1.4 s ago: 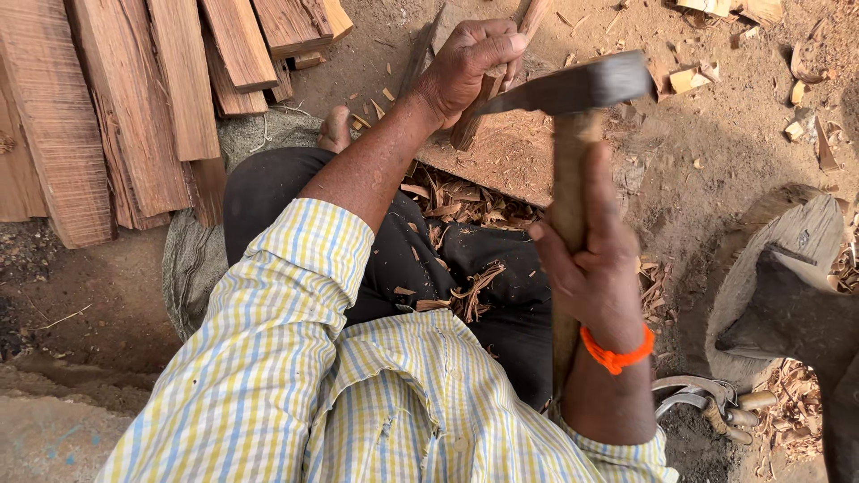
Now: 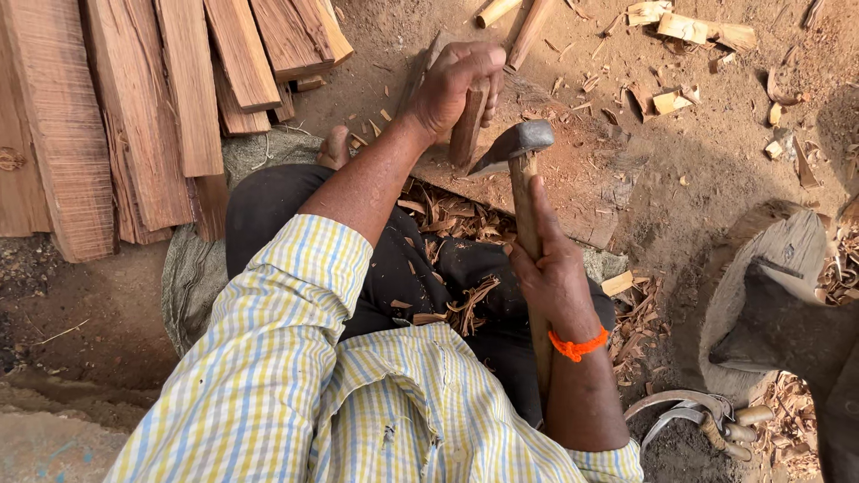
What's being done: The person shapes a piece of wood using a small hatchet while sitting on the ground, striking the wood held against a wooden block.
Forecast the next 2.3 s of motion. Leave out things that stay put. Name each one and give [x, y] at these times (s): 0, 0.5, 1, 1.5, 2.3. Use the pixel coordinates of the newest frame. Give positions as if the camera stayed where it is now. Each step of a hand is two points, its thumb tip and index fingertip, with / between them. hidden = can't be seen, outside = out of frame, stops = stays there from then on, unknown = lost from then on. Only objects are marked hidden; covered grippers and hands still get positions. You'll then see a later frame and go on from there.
left hand: [499, 56]/[493, 86] [507, 73]/[501, 91] [501, 69]/[491, 88] [499, 64]/[490, 82] [501, 58]/[491, 83]

